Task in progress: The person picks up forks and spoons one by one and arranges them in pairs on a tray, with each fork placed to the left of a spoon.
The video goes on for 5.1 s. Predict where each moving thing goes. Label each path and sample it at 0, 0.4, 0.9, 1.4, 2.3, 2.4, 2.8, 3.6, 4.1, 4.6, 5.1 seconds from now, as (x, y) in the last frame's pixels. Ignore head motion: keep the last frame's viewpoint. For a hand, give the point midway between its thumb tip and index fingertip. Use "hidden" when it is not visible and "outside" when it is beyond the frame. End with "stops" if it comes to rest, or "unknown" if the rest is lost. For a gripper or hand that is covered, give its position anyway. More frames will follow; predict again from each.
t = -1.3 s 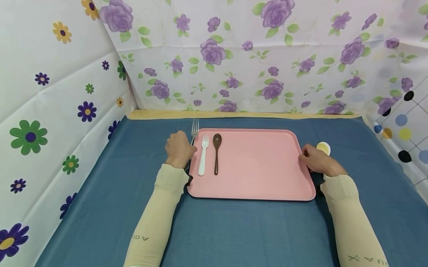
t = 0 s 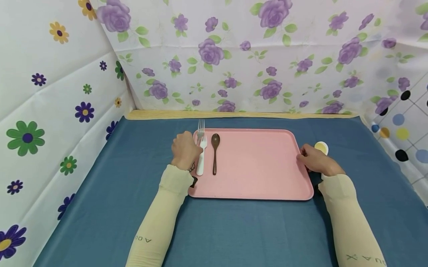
ornate metal fork: (199, 142) (202, 143) (205, 143) (207, 144) (212, 144) (212, 144) (215, 144) (219, 144) (222, 144) (225, 144) (226, 146)
left hand: (196, 148) (199, 148) (201, 149) (203, 148) (209, 147) (209, 147) (211, 148) (215, 148) (218, 148) (220, 147) (222, 149)

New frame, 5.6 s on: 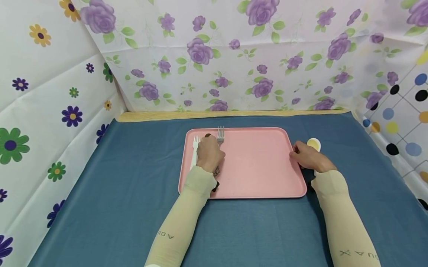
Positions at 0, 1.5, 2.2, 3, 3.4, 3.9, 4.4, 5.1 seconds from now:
left hand: (216, 150) (214, 147) (220, 158) (220, 157) (221, 157) (220, 157) (219, 154) (185, 151)

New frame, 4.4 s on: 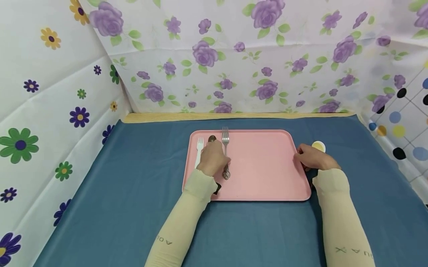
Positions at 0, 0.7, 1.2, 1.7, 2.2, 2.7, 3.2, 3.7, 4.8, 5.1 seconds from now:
yellow spoon: (318, 147) (318, 147) (318, 147) (318, 147) (318, 147) (320, 159) (322, 160) (318, 156) (299, 150) (292, 149)
left hand: (223, 156) (189, 152) (184, 155) stops
right hand: (291, 157) (291, 157) (297, 151) (314, 151) (318, 162) (321, 165) (320, 166) (316, 158) (295, 147) (288, 146)

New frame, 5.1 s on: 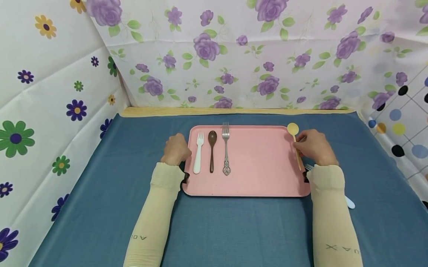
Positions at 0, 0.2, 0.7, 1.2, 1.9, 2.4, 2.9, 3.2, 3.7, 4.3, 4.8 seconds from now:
yellow spoon: (296, 146) (292, 147) (284, 147) (273, 148) (263, 149) (255, 149) (253, 149) (248, 148) (245, 148) stops
right hand: (289, 142) (286, 143) (277, 144) (268, 145) (258, 146) (251, 145) (249, 146) (244, 145) (242, 146) stops

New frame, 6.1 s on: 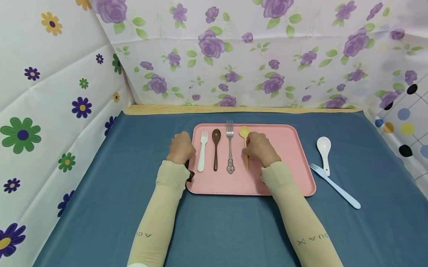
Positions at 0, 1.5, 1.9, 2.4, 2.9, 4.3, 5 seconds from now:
light blue plastic fork: (335, 185) (335, 185) (335, 185) (335, 185) (335, 185) (330, 177) (330, 178)
right hand: (242, 150) (270, 149) (283, 154) (298, 161) (313, 172) (323, 176) (324, 181)

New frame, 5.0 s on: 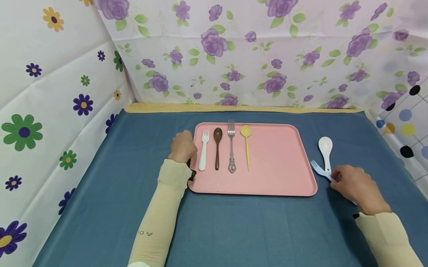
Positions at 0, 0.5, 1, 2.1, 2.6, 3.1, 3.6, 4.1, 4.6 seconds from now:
light blue plastic fork: (332, 179) (332, 177) (326, 174) (314, 167) (308, 166) (305, 164) (298, 163) (293, 160) (288, 158)
right hand: (325, 181) (323, 176) (318, 172) (307, 165) (302, 164) (299, 160) (294, 160) (288, 158) (284, 155)

